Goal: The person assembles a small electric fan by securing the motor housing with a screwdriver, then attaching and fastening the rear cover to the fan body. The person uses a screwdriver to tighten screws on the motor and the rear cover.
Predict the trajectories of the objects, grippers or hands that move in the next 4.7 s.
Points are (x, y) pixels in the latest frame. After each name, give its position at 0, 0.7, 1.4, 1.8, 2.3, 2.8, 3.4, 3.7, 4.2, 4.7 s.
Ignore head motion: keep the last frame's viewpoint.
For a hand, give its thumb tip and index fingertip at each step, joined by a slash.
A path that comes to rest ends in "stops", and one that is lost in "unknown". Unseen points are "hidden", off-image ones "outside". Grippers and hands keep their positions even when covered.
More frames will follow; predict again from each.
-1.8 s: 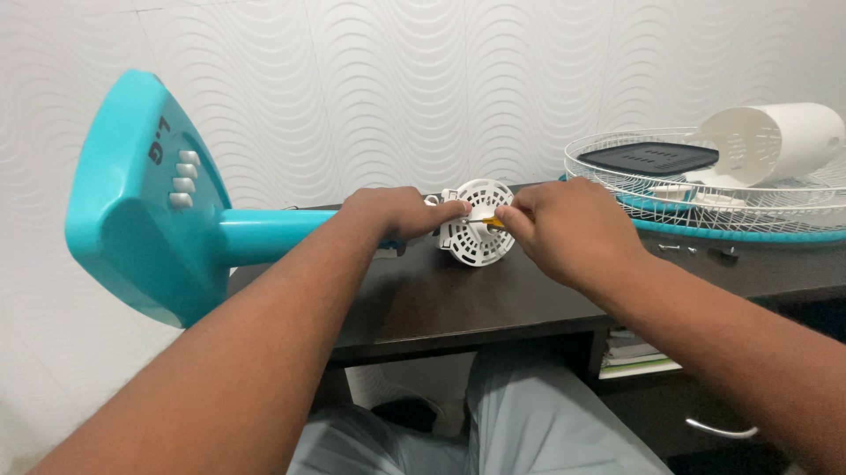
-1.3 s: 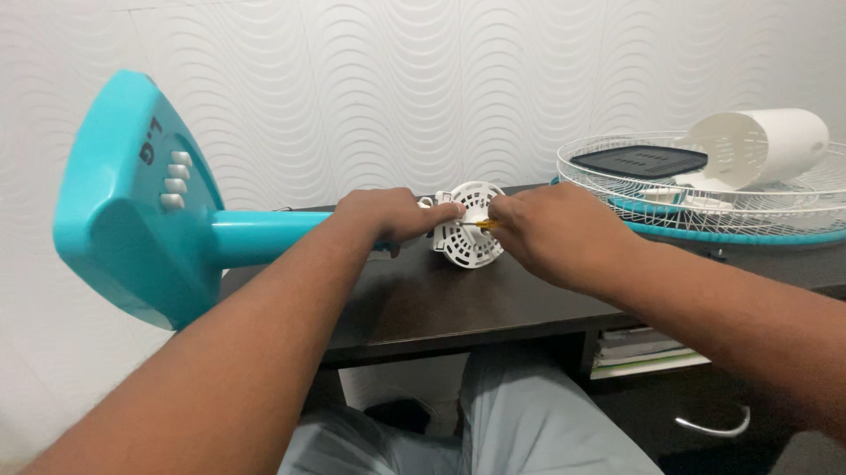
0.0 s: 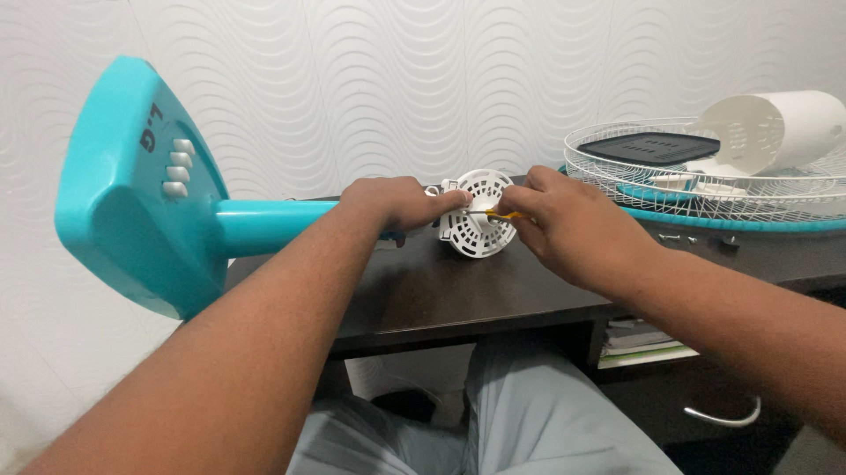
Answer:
teal fan body with white motor: (268, 224) (269, 227) (272, 224) (275, 223) (273, 223) (274, 221) (273, 222) (267, 219) (244, 214) (240, 215)
yellow screwdriver: (500, 215) (492, 211) (485, 214) (612, 236) (779, 234) (680, 228) (674, 224) (658, 212) (544, 215) (524, 211)
left hand: (469, 204)/(418, 236) (470, 204)/(409, 239) (474, 206)/(411, 239) (475, 201)/(421, 235) (474, 200)/(422, 236) (474, 200)/(425, 233) (475, 198)/(424, 234) (474, 195)/(425, 233) (473, 169)/(435, 229) (467, 170)/(429, 231)
right hand: (512, 227)/(509, 209) (498, 214)/(508, 207) (485, 213)/(503, 215) (605, 245)/(629, 262) (761, 248)/(767, 247) (674, 245)/(693, 236) (670, 241)/(689, 236) (644, 225)/(656, 225) (520, 231)/(520, 230) (502, 224)/(501, 215)

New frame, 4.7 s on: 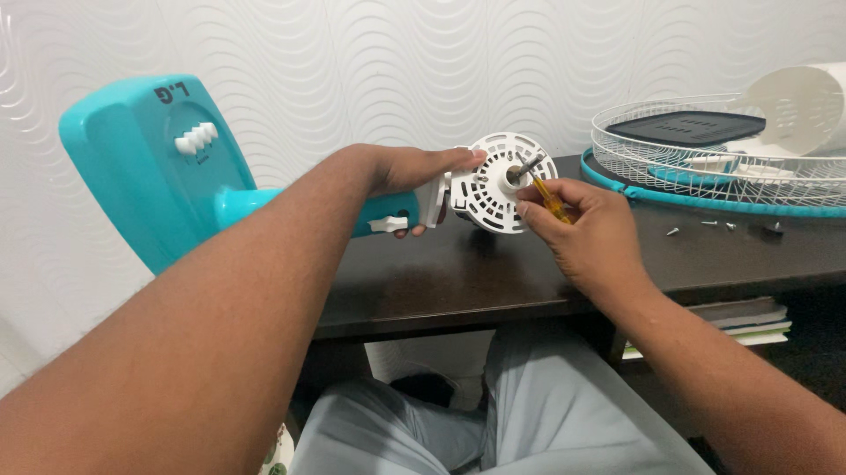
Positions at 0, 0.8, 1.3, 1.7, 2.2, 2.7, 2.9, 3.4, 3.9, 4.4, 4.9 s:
left hand: (486, 153)/(446, 217) (491, 157)/(453, 219) (493, 158)/(454, 220) (494, 160)/(456, 220) stops
right hand: (522, 209)/(521, 200) (514, 213)/(522, 206) (511, 218)/(520, 214) (507, 222)/(519, 218) (510, 218)/(520, 216) (505, 222)/(524, 218) (509, 220)/(521, 215) (505, 216)/(518, 220) (506, 215)/(523, 223) (508, 222)/(521, 215) (512, 220)/(525, 218)

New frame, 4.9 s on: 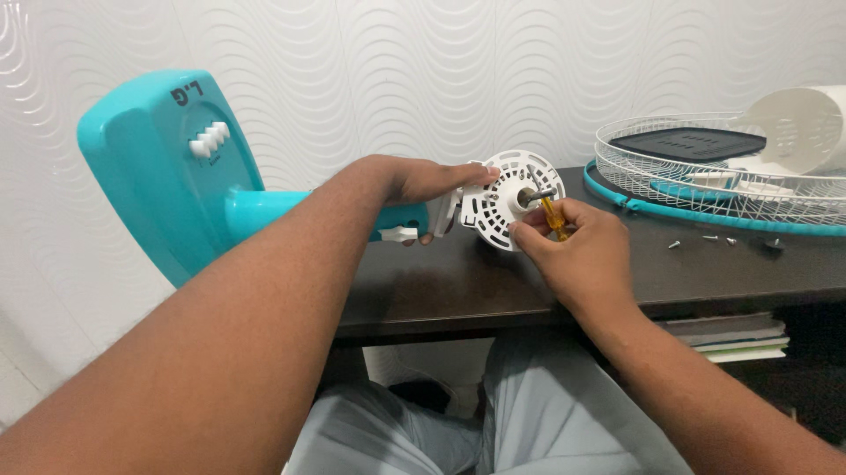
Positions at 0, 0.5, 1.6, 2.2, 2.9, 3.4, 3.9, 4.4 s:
teal fan body with white motor: (270, 207) (270, 208) (271, 212) (275, 214) (287, 215) stops
yellow screwdriver: (551, 211) (550, 212) (563, 239) (562, 238) (565, 251) stops
small silver screw: hidden hidden (526, 222) (530, 230) (529, 238) stops
left hand: (503, 171)/(466, 222) (502, 168)/(471, 210) (499, 170)/(469, 206) (503, 174)/(469, 215) (510, 192)/(471, 206) (512, 192)/(479, 203) stops
right hand: (517, 228)/(530, 227) (517, 227)/(529, 224) (583, 230)/(579, 248) (573, 239)/(582, 239) (563, 260)/(589, 249) (577, 231)/(589, 244) (570, 258)/(591, 258) (564, 263)/(585, 245)

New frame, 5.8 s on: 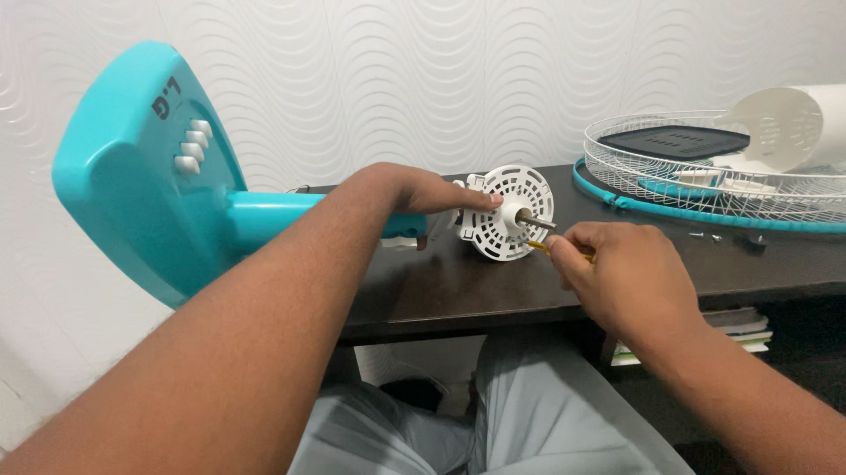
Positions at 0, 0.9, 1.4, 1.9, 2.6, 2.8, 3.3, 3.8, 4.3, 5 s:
left hand: (503, 209)/(468, 211) (502, 209)/(464, 217) (502, 211)/(462, 210) (502, 213)/(459, 210) (504, 213)/(459, 212) (500, 213)/(453, 210) (500, 212)/(455, 210) (499, 214)/(452, 212) (500, 211)/(452, 209) (497, 215)/(444, 215)
right hand: (558, 248)/(568, 265) (545, 259)/(566, 241) (550, 244)/(560, 255) (548, 262)/(552, 252) (551, 271)/(550, 248) (540, 265)/(539, 253) (552, 260)/(561, 256) (539, 252)/(543, 265) (547, 254)/(556, 251) (539, 246)/(531, 261)

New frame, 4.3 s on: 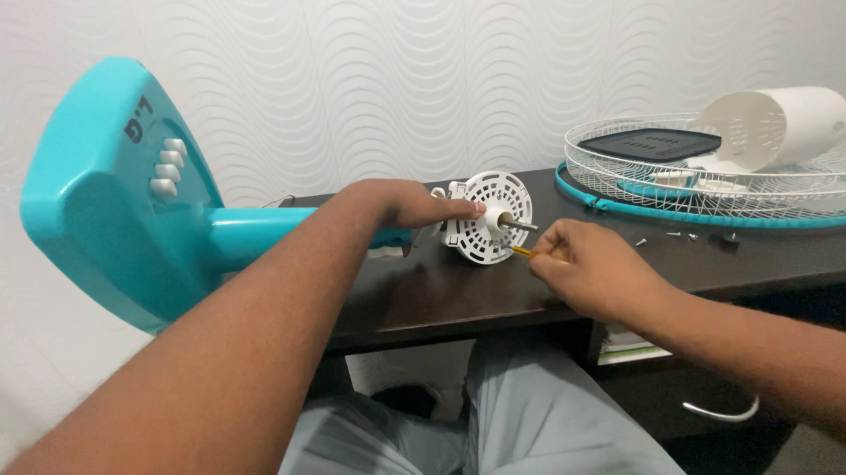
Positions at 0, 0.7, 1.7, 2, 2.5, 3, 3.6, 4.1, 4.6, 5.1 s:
teal fan body with white motor: (263, 232) (262, 236) (261, 239) (262, 238) (264, 242) (263, 243) (262, 241) (263, 236) (268, 230) (288, 226)
yellow screwdriver: (524, 252) (514, 251) (513, 251) (514, 251) (521, 254) (516, 254) (517, 252) (553, 254) (558, 200) (530, 202)
right hand: (531, 258)/(539, 254) (523, 249)/(516, 265) (518, 255)/(524, 260) (523, 245)/(513, 265) (531, 259)/(536, 275) (520, 256)/(538, 271) (533, 249)/(524, 272) (555, 267)/(569, 266) (555, 215)/(552, 222) (520, 216)/(532, 233)

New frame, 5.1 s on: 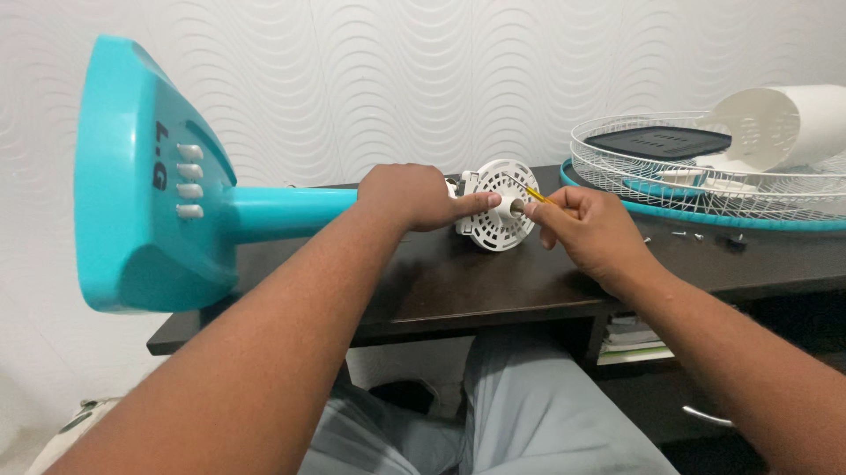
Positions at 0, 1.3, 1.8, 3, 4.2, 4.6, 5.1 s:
teal fan body with white motor: (291, 212) (294, 208) (330, 187) (376, 186) (408, 187) (402, 184) (383, 186)
yellow screwdriver: (537, 195) (537, 195) (536, 212) (584, 190) (543, 206) (500, 222) (397, 131)
left hand: (499, 208)/(429, 216) (205, 147)/(90, 125) (238, 173)/(188, 160) (342, 230)/(269, 167) (240, 159)/(222, 171) (228, 182)/(292, 200) (264, 189)/(296, 187)
right hand: (526, 208)/(538, 227) (539, 204)/(541, 232) (531, 225)/(552, 242) (572, 197)/(565, 210) (542, 225)/(534, 237) (485, 229)/(504, 264) (384, 152)/(430, 156)

